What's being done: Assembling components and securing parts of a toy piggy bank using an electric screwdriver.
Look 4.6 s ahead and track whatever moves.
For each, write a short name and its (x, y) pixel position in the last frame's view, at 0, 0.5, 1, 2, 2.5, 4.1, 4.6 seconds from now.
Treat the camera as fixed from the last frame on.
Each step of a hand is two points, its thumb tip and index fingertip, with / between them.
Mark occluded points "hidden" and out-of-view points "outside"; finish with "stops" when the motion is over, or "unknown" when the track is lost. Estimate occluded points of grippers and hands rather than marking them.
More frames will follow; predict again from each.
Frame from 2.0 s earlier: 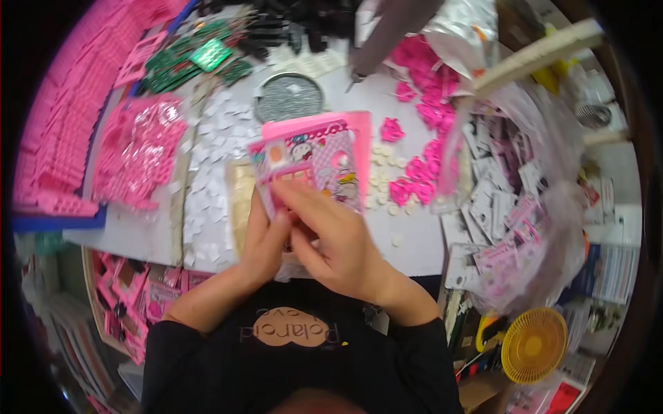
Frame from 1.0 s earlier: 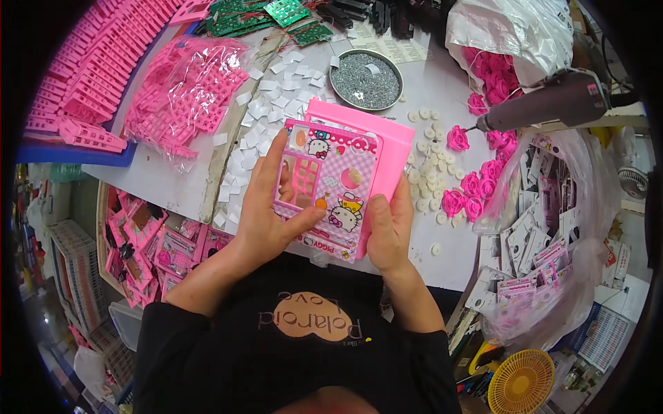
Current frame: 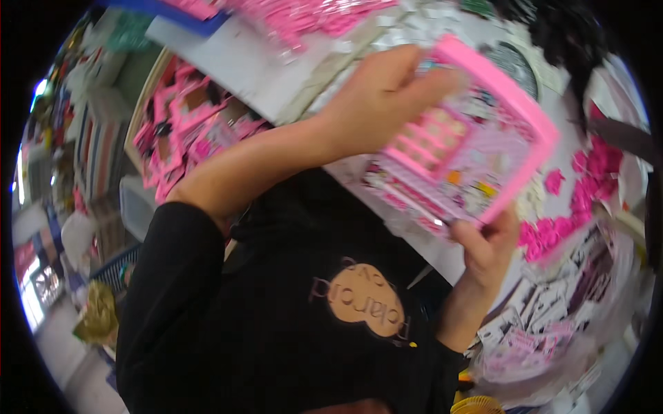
pink plastic piggy bank panel: (466, 135) (332, 122) (283, 119) (264, 89) (461, 146) (513, 190) (469, 175)
Hello Kitty printed faceplate: (454, 150) (389, 133) (340, 117) (339, 102) (428, 144) hidden hidden
left hand: (450, 81)/(447, 85) (360, 39)/(327, 69) (224, 40)/(251, 76) (276, 88)/(301, 101) (396, 80)/(398, 68) (463, 92)/(531, 64) (419, 150)/(443, 103)
right hand: (450, 222)/(476, 168) (421, 220)/(445, 148) (394, 195)/(428, 119) (347, 186)/(384, 124) (417, 210)/(448, 170) (498, 209)/(524, 151) (437, 208)/(476, 172)

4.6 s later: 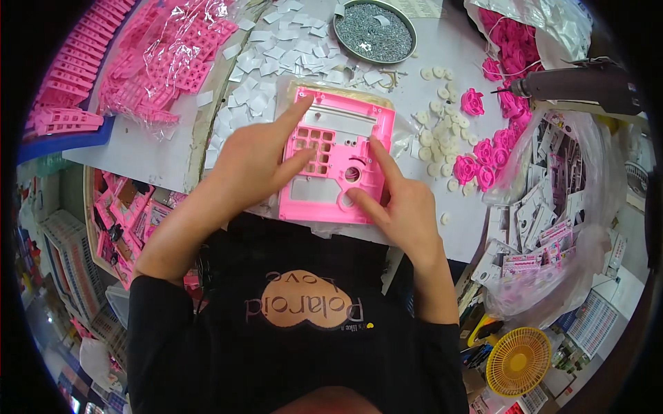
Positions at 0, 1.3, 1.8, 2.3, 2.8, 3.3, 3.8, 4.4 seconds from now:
pink plastic piggy bank panel: (337, 157) (330, 132) stops
gray electric screwdriver: (585, 85) (585, 85) (585, 85) (574, 71) (505, 163) (511, 173) (477, 177) (445, 164)
left hand: (303, 152)/(306, 97) (316, 207)/(323, 180) (361, 59)/(356, 49) (379, 33)/(371, 31) (353, 177)/(345, 167) (360, 179)/(349, 168) (335, 187)/(340, 163) (337, 174)/(337, 165)
right hand: (351, 193)/(375, 138) (355, 159)/(364, 157) (354, 161)/(368, 156) (568, 70)/(560, 44) (458, 205)/(469, 135) (461, 209)/(476, 152) (404, 178)/(420, 143) (358, 163)/(369, 129)

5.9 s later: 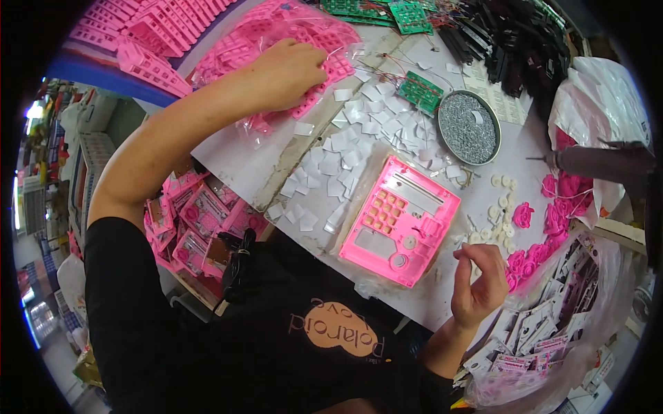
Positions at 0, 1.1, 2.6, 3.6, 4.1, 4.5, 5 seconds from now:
brown and green circuit board with wires: (420, 93) (420, 93) (402, 79) (364, 164) (370, 205) (355, 246) (334, 247)
pink keypad button grid: hidden (393, 243) (385, 220) stops
left hand: (305, 93)/(310, 84) (331, 248)/(345, 220) (362, 97)/(370, 100) (340, 155)/(359, 155) (336, 196)/(369, 176) (341, 222)/(352, 217) (352, 225)/(356, 221)
right hand: (465, 255)/(466, 246) (390, 249)/(392, 236) (417, 171)/(433, 149) (448, 214)/(469, 201) (393, 221)/(395, 217) (385, 246)/(387, 242) (367, 250)/(370, 245)

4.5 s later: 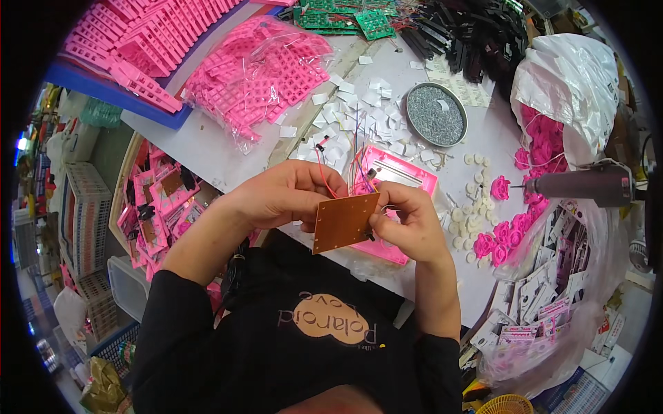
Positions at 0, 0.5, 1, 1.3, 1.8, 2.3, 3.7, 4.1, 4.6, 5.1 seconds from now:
brown and green circuit board with wires: (345, 223) (326, 223) (325, 227) (327, 230) (343, 235) (338, 245) (322, 194) (331, 191) (326, 189) (363, 290)
left hand: (330, 203)/(339, 200) (340, 204)/(344, 202) (322, 182)/(324, 183) (330, 198)/(329, 196) (327, 203)/(328, 201) (326, 213)/(327, 215) (314, 193)/(331, 176) (322, 186)/(339, 170) (321, 187)/(343, 176) (349, 293)/(361, 280)
right hand: (373, 222)/(375, 219) (357, 226)/(359, 222) (362, 216)/(361, 218) (348, 207)/(345, 200) (353, 209)/(362, 197) (343, 208)/(353, 191) (383, 212)/(384, 168) (376, 221)/(373, 197) (364, 222)/(365, 185) (435, 300)/(439, 281)

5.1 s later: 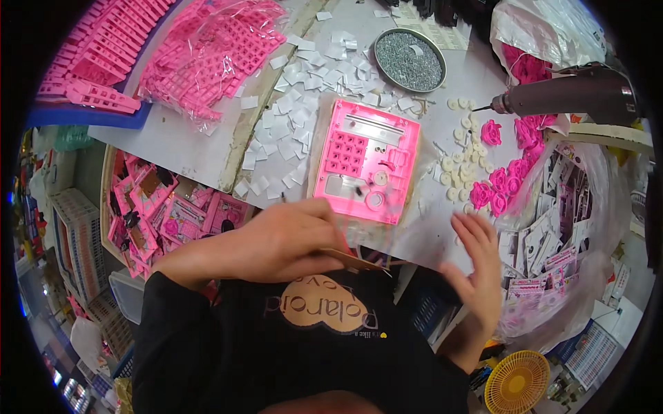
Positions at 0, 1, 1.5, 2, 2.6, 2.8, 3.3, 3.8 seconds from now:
gray electric screwdriver: (570, 97) (570, 97) (570, 97) (570, 97) (542, 101) (533, 172) (507, 188) (475, 137)
brown and green circuit board with wires: (350, 260) (355, 161) (353, 150) stops
left hand: (336, 265)/(347, 249) (328, 221)/(341, 176) (330, 201)/(336, 174) (416, 61)/(413, 59) (414, 57)/(409, 54) (370, 164)/(367, 154) (363, 192)/(356, 181) (345, 185)/(336, 179)
right hand: (435, 261)/(436, 239) (365, 144)/(373, 102) (353, 204)/(349, 163) (360, 199)/(356, 163) (522, 95)/(512, 62) (514, 173)/(510, 123) (463, 216)/(466, 158) (406, 133)/(423, 114)

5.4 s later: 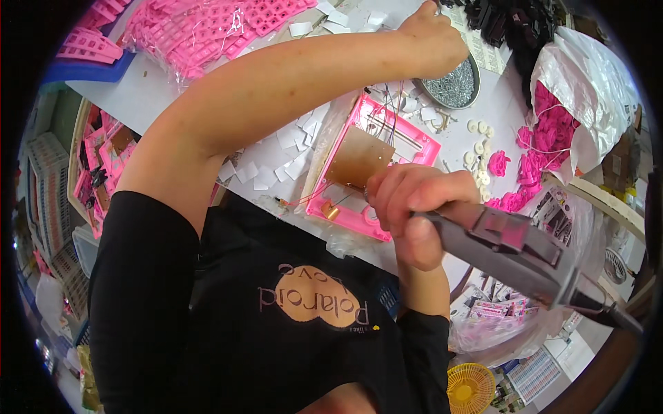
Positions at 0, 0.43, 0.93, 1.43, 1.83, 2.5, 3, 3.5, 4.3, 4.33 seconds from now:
gray electric screwdriver: (492, 243) (500, 253) (513, 260) (528, 264) (515, 268) (494, 195) (580, 182) stops
left hand: (448, 55)/(443, 55) (350, 166)/(355, 157) (341, 189)/(339, 185) (354, 199)/(352, 199) (347, 199)/(345, 185) (328, 212)/(336, 184) (305, 205)/(302, 198) (322, 182)/(331, 177) (323, 183)/(333, 183) (323, 184)/(334, 183)
right hand: (403, 226)/(418, 200) (407, 239)/(422, 202) (461, 283)/(465, 223) (486, 298)/(495, 253) (465, 284)/(476, 235) (370, 148)/(390, 130) (366, 195)/(363, 172) (354, 187)/(356, 178) (360, 189)/(361, 185) (360, 188)/(361, 184)

